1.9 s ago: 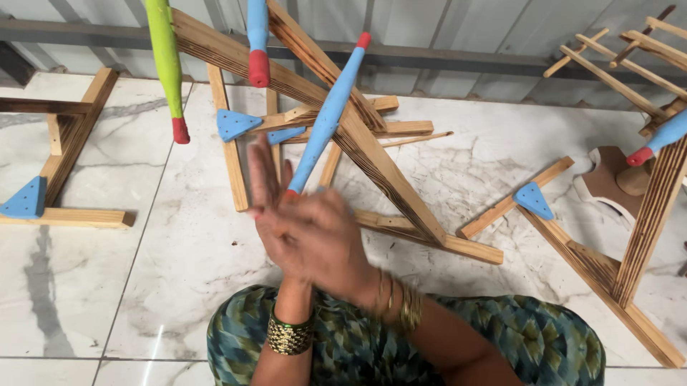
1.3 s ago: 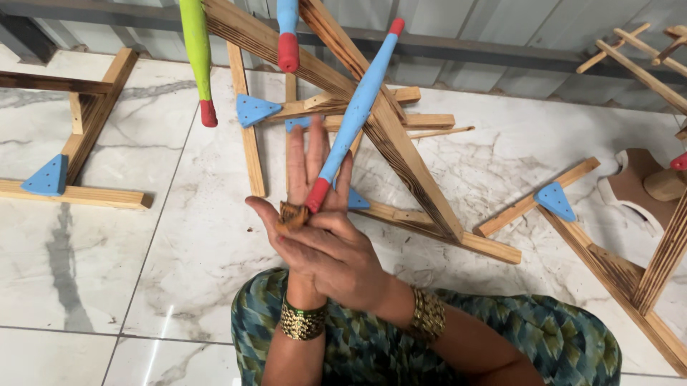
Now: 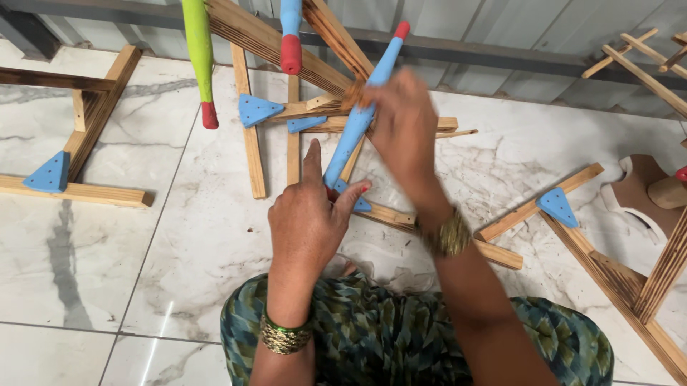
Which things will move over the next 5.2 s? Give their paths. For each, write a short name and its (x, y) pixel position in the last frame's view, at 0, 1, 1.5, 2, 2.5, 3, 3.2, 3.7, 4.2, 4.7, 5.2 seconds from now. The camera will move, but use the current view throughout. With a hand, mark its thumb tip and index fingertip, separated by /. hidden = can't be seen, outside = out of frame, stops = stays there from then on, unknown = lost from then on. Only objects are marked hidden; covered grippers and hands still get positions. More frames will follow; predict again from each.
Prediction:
wooden baby walker with blue red-tipped handle: (370, 131) (400, 150) (394, 155) (396, 153) (417, 171) (421, 178) (387, 138) (386, 138) (398, 150) (399, 149) (396, 143)
small orange rag: (355, 96) (391, 59) (375, 89) (401, 48) (351, 105) hidden hidden hidden (439, 193) (428, 192) (415, 162)
left hand: (367, 184)/(311, 141) (360, 181)/(341, 185) (358, 185)/(340, 192) (357, 189)/(338, 194) (354, 177)/(338, 182) (348, 173)/(330, 177) (347, 172)/(329, 177) (344, 164)/(325, 168) (346, 162)/(327, 169) (349, 162)/(331, 169) (353, 162)/(334, 170)
right hand: (382, 95)/(367, 89) (396, 75)/(385, 58) (387, 82)/(379, 90) (413, 24)/(402, 34) (371, 98)/(353, 83) (372, 131)/(380, 94) (387, 158)/(403, 128) (402, 153)/(413, 118) (432, 206)/(441, 181) (451, 191)/(455, 157) (413, 162)/(415, 138)

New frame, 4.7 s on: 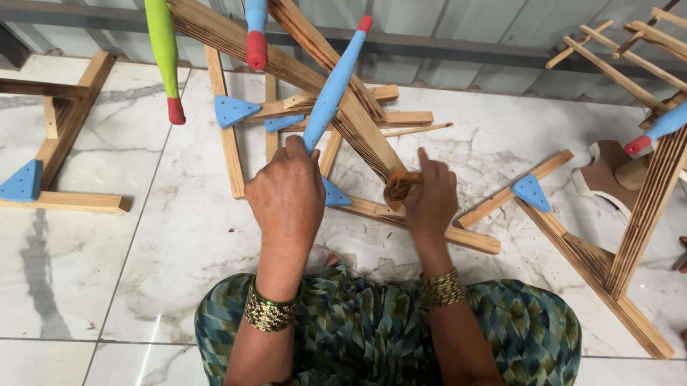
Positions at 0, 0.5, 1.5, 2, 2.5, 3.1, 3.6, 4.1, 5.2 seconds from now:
wooden baby walker with blue red-tipped handle: (365, 139) (362, 133) (352, 114) (367, 143) (367, 144) (368, 143) (357, 142) (367, 143) (363, 148)
small orange rag: (400, 184) (384, 153) (327, 152) (395, 219) (278, 204) (278, 190) (318, 72) (362, 17) (409, 186)
left hand: (317, 154)/(299, 161) (320, 154)/(302, 163) (314, 155)/(303, 155) (299, 163)/(306, 115) (214, 157)/(299, 114) (237, 166)/(250, 119) (311, 176)/(295, 134) (315, 163)/(300, 159) (312, 119)/(301, 121)
right hand: (423, 182)/(424, 148) (382, 153)/(382, 130) (336, 144)/(333, 133) (400, 217)/(392, 210) (297, 186)/(276, 176) (290, 188)/(276, 176) (342, 67)/(331, 68) (375, 16)/(369, 18) (410, 190)/(410, 187)

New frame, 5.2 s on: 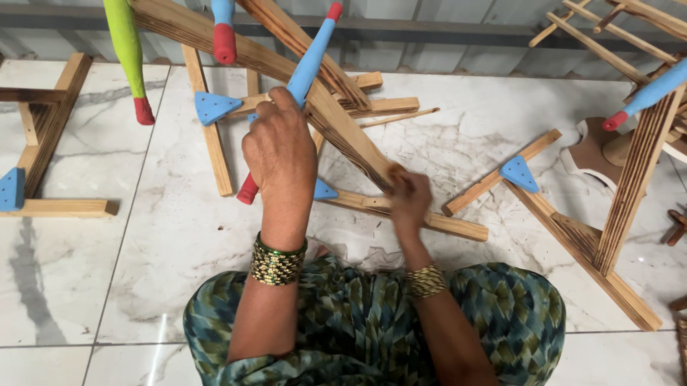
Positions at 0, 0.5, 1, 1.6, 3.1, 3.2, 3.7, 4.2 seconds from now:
wooden baby walker with blue red-tipped handle: (346, 137) (348, 140) (325, 111) (347, 144) (349, 220) (349, 227) (362, 199) (364, 187)
small orange rag: (397, 175) (393, 175) (324, 121) hidden (385, 203) (389, 208) (417, 182) (409, 188)
left hand: (292, 109)/(280, 111) (284, 108)/(272, 107) (281, 107)/(274, 103) (284, 109)/(273, 106) (306, 258)/(269, 223) (307, 267)/(271, 227) (319, 212)/(291, 187) (340, 197)/(307, 179)
right hand: (398, 179)/(398, 175) (391, 181)/(395, 173) (324, 142)/(322, 135) (402, 226)/(387, 216) (395, 197)/(386, 204) (400, 196)/(388, 208) (429, 179)/(417, 181) (411, 183)/(404, 178)

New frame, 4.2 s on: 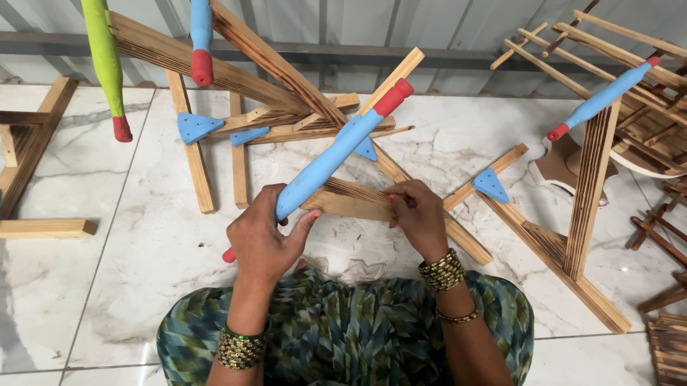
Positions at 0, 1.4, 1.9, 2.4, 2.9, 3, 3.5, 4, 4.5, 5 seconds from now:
wooden baby walker with blue red-tipped handle: (346, 200) (353, 214) (348, 202) (328, 214) (343, 211) (349, 204) (396, 213) (361, 228) (383, 226) (351, 229)
small orange rag: (393, 200) (413, 202) (376, 183) (330, 201) (377, 134) (384, 121) (328, 205) (425, 216) (311, 227) (416, 224)
left hand: (322, 210)/(290, 194) (318, 222)/(297, 206) (326, 203)/(299, 189) (316, 218)/(293, 200) (319, 215)/(296, 200) (325, 206)/(301, 192) (323, 207)/(302, 189) (326, 206)/(295, 217) (325, 204)/(285, 212) (317, 208)/(300, 207)
right hand: (394, 195)/(388, 190) (419, 209)/(414, 202) (381, 198)/(377, 185) (336, 201)/(337, 196) (386, 122)/(380, 110) (399, 98)/(396, 84) (331, 189)/(327, 179) (429, 215)/(420, 210) (319, 216)/(311, 209) (419, 222)/(414, 212)

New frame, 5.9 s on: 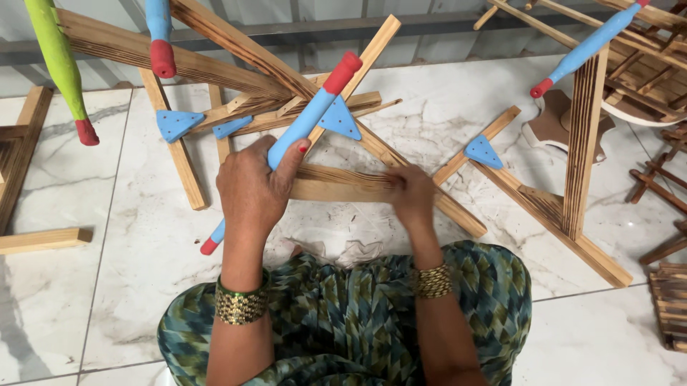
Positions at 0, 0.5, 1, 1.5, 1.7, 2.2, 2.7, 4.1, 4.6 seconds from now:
wooden baby walker with blue red-tipped handle: (339, 184) (332, 184) (320, 183) (346, 169) (346, 158) (329, 146) (346, 150) (339, 196) (316, 196)
small orange rag: (394, 178) (366, 171) (319, 158) (418, 174) (410, 165) (342, 144) (423, 170) (414, 186) (326, 207)
left hand: (309, 142)/(283, 161) (309, 143)/(280, 162) (311, 140)/(284, 148) (323, 110)/(292, 125) (321, 95)/(306, 108) (322, 80)/(309, 105) (323, 80)/(314, 99) (307, 165)/(284, 179) (304, 166)/(280, 177)
right hand: (398, 180)/(388, 170) (378, 181)/(367, 174) (343, 173)/(327, 161) (421, 174)/(418, 168) (418, 177)/(417, 168) (334, 165)/(329, 159) (411, 184)/(417, 175) (413, 183)/(421, 185) (348, 203)/(339, 195)

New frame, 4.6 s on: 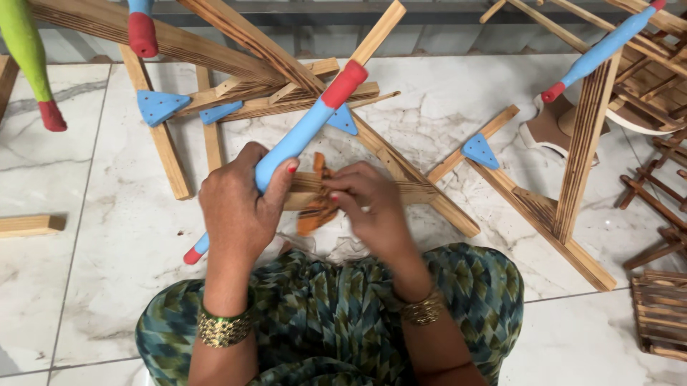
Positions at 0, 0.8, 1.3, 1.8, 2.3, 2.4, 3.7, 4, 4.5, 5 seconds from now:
wooden baby walker with blue red-tipped handle: (309, 191) (334, 211) (335, 206) (337, 218) (338, 215) (339, 214) (348, 220) (351, 221) (352, 223) (343, 223)
small orange rag: (318, 202) (407, 170) (376, 160) (395, 168) (419, 180) (421, 180) (410, 169) (377, 148) (368, 136) (415, 167)
left hand: (297, 159)/(270, 169) (288, 202)/(262, 204) (288, 194)/(260, 199) (277, 220)/(251, 220) (278, 216)/(253, 219) (278, 218)/(253, 219) (292, 247)/(263, 242) (290, 250)/(261, 245) (288, 255)/(262, 250) (266, 239)/(241, 239)
right hand: (341, 198)/(332, 189) (411, 177)/(409, 169) (379, 165)/(382, 164) (399, 165)/(398, 163) (430, 184)/(422, 181) (429, 184)/(423, 181) (416, 174)/(416, 172) (383, 145)/(379, 140) (367, 132)/(370, 135) (419, 171)/(410, 169)

